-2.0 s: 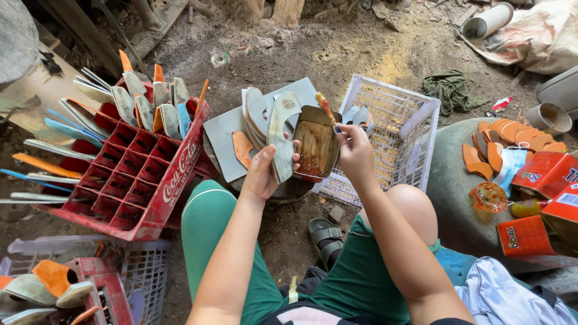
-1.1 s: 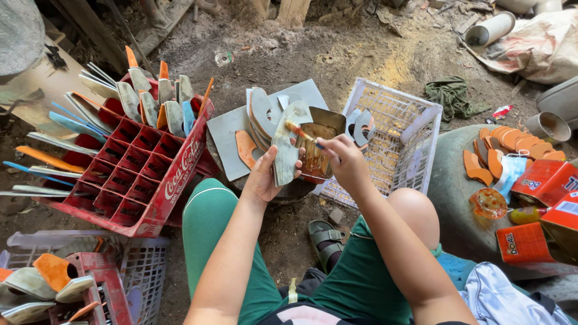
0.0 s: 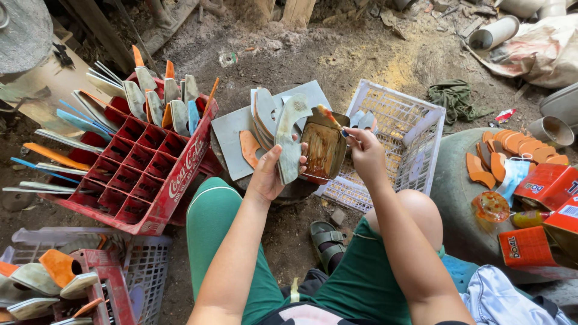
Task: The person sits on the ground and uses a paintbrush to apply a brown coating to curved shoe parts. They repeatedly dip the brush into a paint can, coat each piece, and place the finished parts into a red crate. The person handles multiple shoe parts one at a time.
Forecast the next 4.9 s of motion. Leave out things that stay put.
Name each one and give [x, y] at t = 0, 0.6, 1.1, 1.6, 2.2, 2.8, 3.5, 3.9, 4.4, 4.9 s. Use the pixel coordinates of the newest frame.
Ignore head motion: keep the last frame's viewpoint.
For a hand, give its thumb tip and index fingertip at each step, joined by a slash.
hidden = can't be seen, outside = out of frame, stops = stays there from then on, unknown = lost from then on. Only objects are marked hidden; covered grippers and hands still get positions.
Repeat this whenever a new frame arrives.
small blue-handled brush: [338, 125] [344, 125] [326, 135] [323, 135] [344, 126] [342, 122] [322, 138] [319, 149] [332, 149] [306, 157]
bunch of grey curved shoe parts: [286, 137] [288, 139] [292, 145] [294, 145] [286, 140] [291, 144] [293, 146] [291, 145] [260, 114] [138, 132]
left hand: [277, 147]/[295, 137] [278, 147]/[296, 140] [280, 148]/[300, 144] [282, 150]/[302, 146] [275, 146]/[294, 140] [281, 151]/[300, 145] [279, 147]/[298, 144] [278, 148]/[299, 145] [256, 148]/[256, 131] [97, 150]/[109, 106]
right hand: [343, 141]/[340, 133] [348, 138]/[346, 130] [342, 138]/[337, 130] [337, 142]/[332, 134] [346, 137]/[345, 130] [346, 133]/[345, 127] [340, 140]/[337, 134] [338, 147]/[332, 145] [347, 146]/[344, 143] [313, 151]/[315, 152]

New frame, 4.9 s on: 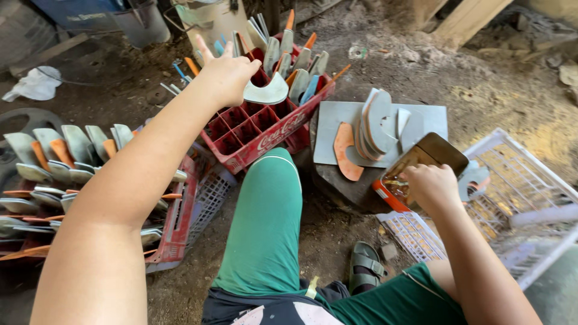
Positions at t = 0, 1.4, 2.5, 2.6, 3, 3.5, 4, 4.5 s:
small blue-handled brush: [400, 181] hidden hidden hidden [469, 217] stops
bunch of grey curved shoe parts: [266, 94] [240, 77] [247, 73] [247, 72] [242, 66] [235, 58] stops
left hand: [232, 95]/[256, 64] [240, 73]/[245, 70] [243, 88]/[254, 69] [241, 89]/[253, 71] [235, 91]/[260, 66] [237, 59]/[227, 45] [240, 57]/[239, 48] [236, 53]/[233, 45]
right hand: [407, 179]/[408, 180] [277, 67]/[279, 63] [262, 65]/[261, 62] [263, 66]/[261, 64] [263, 69]/[263, 67] [264, 72]/[265, 70] [283, 79]/[283, 77] [291, 86]/[289, 83]

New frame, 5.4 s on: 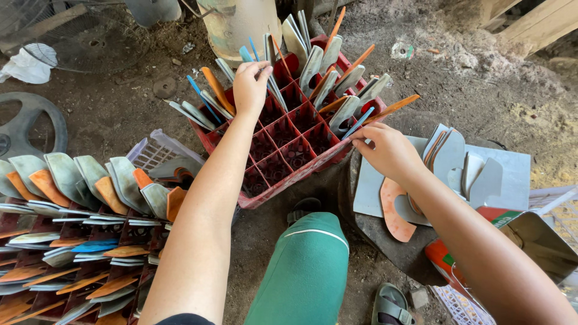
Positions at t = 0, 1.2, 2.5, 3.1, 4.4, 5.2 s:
small blue-handled brush: [522, 283] [522, 283] [523, 243] [505, 234] [480, 220] [492, 222]
bunch of grey curved shoe parts: [275, 91] [380, 212] stops
orange curved shoe part: [391, 210] [486, 264] [565, 298] outside outside [577, 318]
left hand: [270, 69]/[268, 65] [461, 244]/[459, 219] [465, 246]/[480, 240] [489, 250]/[493, 256] [476, 238]/[479, 244] [466, 241]/[468, 248]
right hand: [355, 144]/[353, 138] [439, 233]/[448, 216] outside [563, 324]/outside [551, 304]/[558, 299] [534, 292]/[543, 285]

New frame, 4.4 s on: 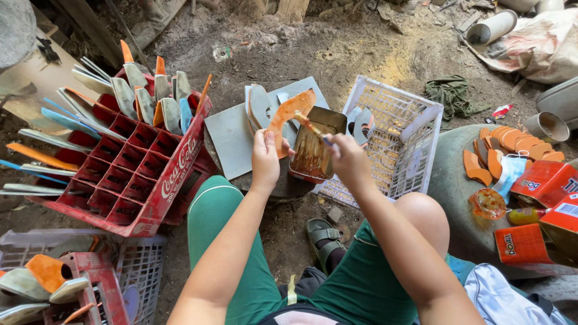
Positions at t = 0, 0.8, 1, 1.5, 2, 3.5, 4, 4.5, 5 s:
small blue-handled brush: [318, 133] [328, 129] [337, 124] [349, 117] [329, 132] [341, 130] [305, 166] [357, 141] [344, 134]
orange curved shoe part: [284, 115] [289, 127] [292, 119] [292, 119] [288, 124] [286, 122] [295, 119] [299, 125] [312, 132]
left hand: [270, 132]/[279, 135] [273, 139]/[282, 144] [273, 136]/[282, 141] [272, 135]/[282, 139] [268, 136]/[279, 142] [264, 134]/[277, 140] [274, 140]/[279, 137] [288, 155]/[286, 135] [290, 162]/[294, 141]
right hand: [334, 143]/[334, 137] [332, 145]/[334, 138] [341, 139]/[343, 132] [353, 132]/[357, 124] [338, 142]/[342, 139] [345, 141]/[351, 139] [320, 166]/[319, 159] [368, 153]/[369, 149] [349, 149]/[353, 148]

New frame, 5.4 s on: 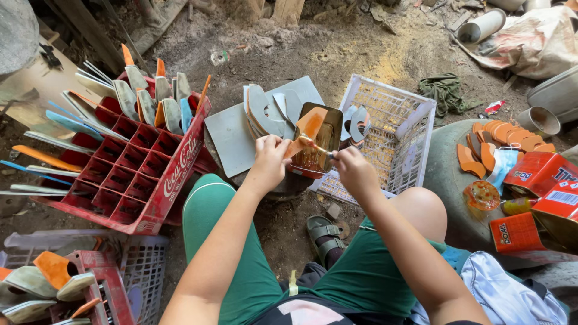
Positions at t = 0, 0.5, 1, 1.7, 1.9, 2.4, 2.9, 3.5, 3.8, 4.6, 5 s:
small blue-handled brush: [322, 150] [318, 143] [316, 141] [337, 137] [341, 129] [342, 129] [342, 132] [342, 130] [330, 137] [327, 133] [346, 123]
left hand: [288, 159]/[291, 141] [287, 163]/[290, 143] [287, 163]/[289, 143] [289, 164]/[290, 144] [288, 166]/[291, 147] [291, 163]/[292, 143] [289, 163]/[291, 142] [290, 166]/[291, 146] [287, 162]/[286, 143] [291, 159]/[276, 127] [297, 161]/[291, 142]
right hand: [340, 151]/[343, 151] [334, 149]/[334, 146] [330, 147]/[335, 146] [340, 149]/[345, 148] [342, 145]/[344, 145] [345, 143]/[351, 139] [351, 144]/[352, 148] [341, 146]/[346, 147] [335, 149]/[336, 150] [328, 149]/[332, 149] [349, 135]/[354, 133]

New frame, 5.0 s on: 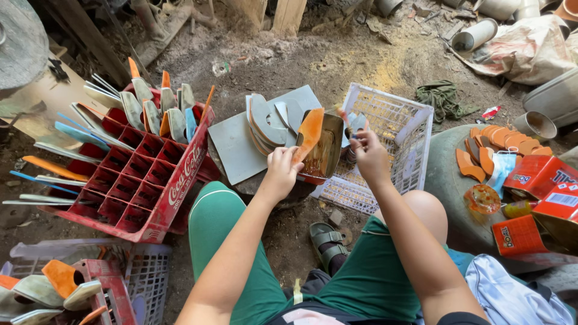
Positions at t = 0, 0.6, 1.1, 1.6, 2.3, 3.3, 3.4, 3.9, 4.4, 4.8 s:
small blue-handled brush: [349, 127] [325, 134] [354, 126] [324, 138] [342, 135] [333, 136] [347, 125] [348, 115] [322, 155] [320, 152]
orange curved shoe part: [310, 135] [288, 127] [304, 128] [288, 134] [296, 140] [290, 130] [294, 128] [325, 158] [295, 130] [296, 130]
left hand: [301, 166]/[295, 147] [301, 151]/[303, 138] [299, 156]/[290, 135] [294, 159]/[294, 155] [294, 160]/[293, 155] [301, 150]/[305, 145] [300, 154]/[306, 154] [294, 172]/[307, 142] [289, 164]/[279, 139] [289, 162]/[281, 140]
right hand: [352, 139]/[356, 137] [315, 152]/[311, 153] [341, 145]/[335, 144] [333, 148]/[328, 149] [347, 137]/[348, 136] [318, 156]/[317, 158] [329, 144]/[327, 146] [349, 137]/[351, 138] [342, 155]/[339, 154] [337, 153]/[333, 151]

